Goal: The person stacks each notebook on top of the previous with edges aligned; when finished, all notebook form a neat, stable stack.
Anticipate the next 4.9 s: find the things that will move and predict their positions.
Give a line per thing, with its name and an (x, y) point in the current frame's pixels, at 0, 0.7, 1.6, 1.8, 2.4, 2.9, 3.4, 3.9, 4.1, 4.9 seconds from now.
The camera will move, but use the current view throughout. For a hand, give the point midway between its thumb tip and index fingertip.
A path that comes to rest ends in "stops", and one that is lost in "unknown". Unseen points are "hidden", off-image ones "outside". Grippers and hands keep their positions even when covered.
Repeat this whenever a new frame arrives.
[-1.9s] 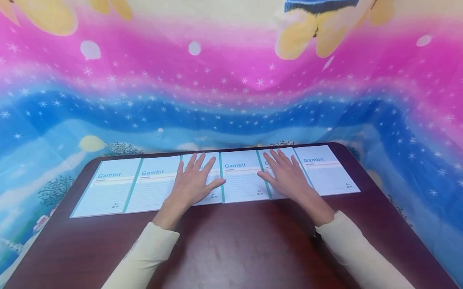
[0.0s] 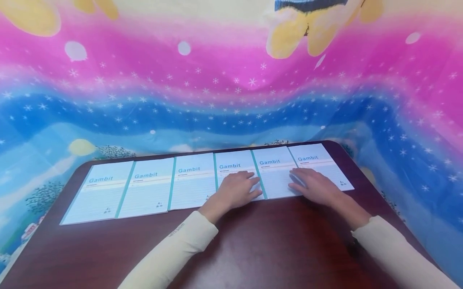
white Gambit notebook with teal spine: (277, 170) (278, 170) (278, 173) (279, 175) (282, 182) (283, 182) stops
left hand: (263, 186) (271, 194) (269, 199) (269, 202) (272, 209) (273, 209) (271, 208) (274, 208) (276, 207) (272, 193)
right hand: (293, 178) (299, 186) (301, 192) (302, 194) (306, 202) (307, 202) (312, 198) (313, 200) (313, 200) (316, 196)

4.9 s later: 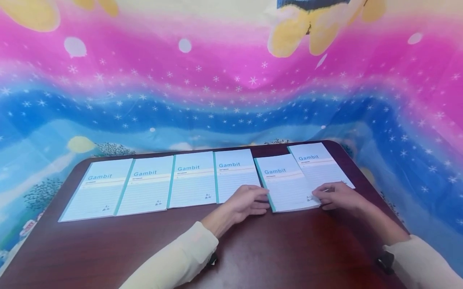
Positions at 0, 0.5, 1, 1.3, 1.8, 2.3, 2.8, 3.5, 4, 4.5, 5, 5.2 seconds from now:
white Gambit notebook with teal spine: (286, 182) (285, 179) (288, 177) (286, 175) (277, 172) (267, 167) (254, 165) (242, 167) (242, 172) (240, 172) stops
left hand: (272, 193) (278, 190) (274, 190) (271, 189) (262, 186) (251, 184) (237, 183) (225, 184) (225, 195) (226, 195) (220, 197) (218, 197)
right hand: (315, 196) (313, 195) (311, 191) (309, 190) (302, 187) (293, 181) (281, 177) (268, 179) (266, 181) (264, 183) stops

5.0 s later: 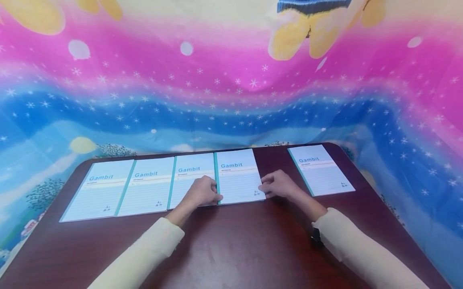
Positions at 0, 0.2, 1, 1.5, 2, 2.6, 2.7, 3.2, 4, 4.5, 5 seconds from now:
left hand: (220, 198) (219, 198) (218, 198) (217, 197) (223, 192) (243, 184) (246, 184) (265, 182) (285, 184) (294, 183) (298, 185)
right hand: (262, 186) (262, 184) (261, 185) (262, 184) (264, 181) (278, 175) (280, 175) (292, 171) (310, 171) (318, 172) (326, 172)

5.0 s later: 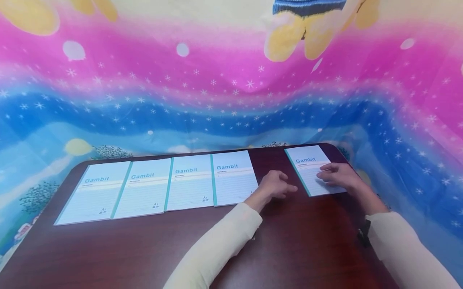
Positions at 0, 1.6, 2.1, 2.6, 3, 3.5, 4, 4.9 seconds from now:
white Gambit notebook with teal spine: (316, 169) (316, 168) (318, 172) (320, 173) (319, 172) (318, 172) (313, 169) (297, 162)
left hand: (295, 185) (314, 190) (314, 184) (313, 185) (308, 183) (306, 183) (299, 181) (281, 178)
right hand: (322, 172) (341, 175) (343, 176) (345, 179) (346, 180) (344, 181) (339, 178) (324, 172)

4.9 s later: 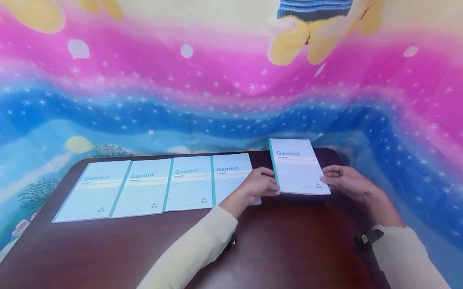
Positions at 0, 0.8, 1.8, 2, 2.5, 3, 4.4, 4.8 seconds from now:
white Gambit notebook with teal spine: (297, 166) (282, 160) (254, 161) (250, 162) (244, 167) (238, 173) (235, 177) (235, 178)
left hand: (281, 181) (262, 178) (235, 180) (231, 181) (224, 185) (219, 191) (215, 197) (215, 197)
right hand: (324, 176) (308, 171) (279, 171) (275, 173) (267, 176) (262, 181) (258, 186) (258, 187)

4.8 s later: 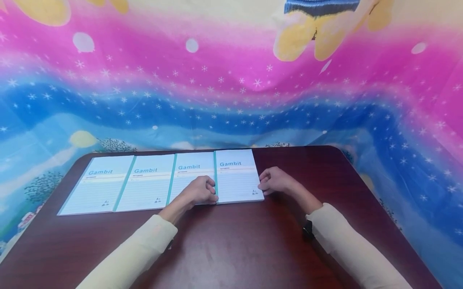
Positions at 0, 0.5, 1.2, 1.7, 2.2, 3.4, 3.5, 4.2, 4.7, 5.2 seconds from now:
white Gambit notebook with teal spine: (193, 177) (193, 177) (193, 177) (193, 177) (193, 177) (192, 177) (192, 177) (191, 180) (191, 186) (190, 192)
left hand: (218, 193) (218, 192) (208, 184) (198, 182) (187, 183) (178, 193) (178, 193) (176, 197) (175, 204) (174, 211)
right hand: (261, 184) (261, 184) (255, 175) (241, 175) (223, 179) (210, 192) (210, 192) (211, 198) (210, 202) (210, 211)

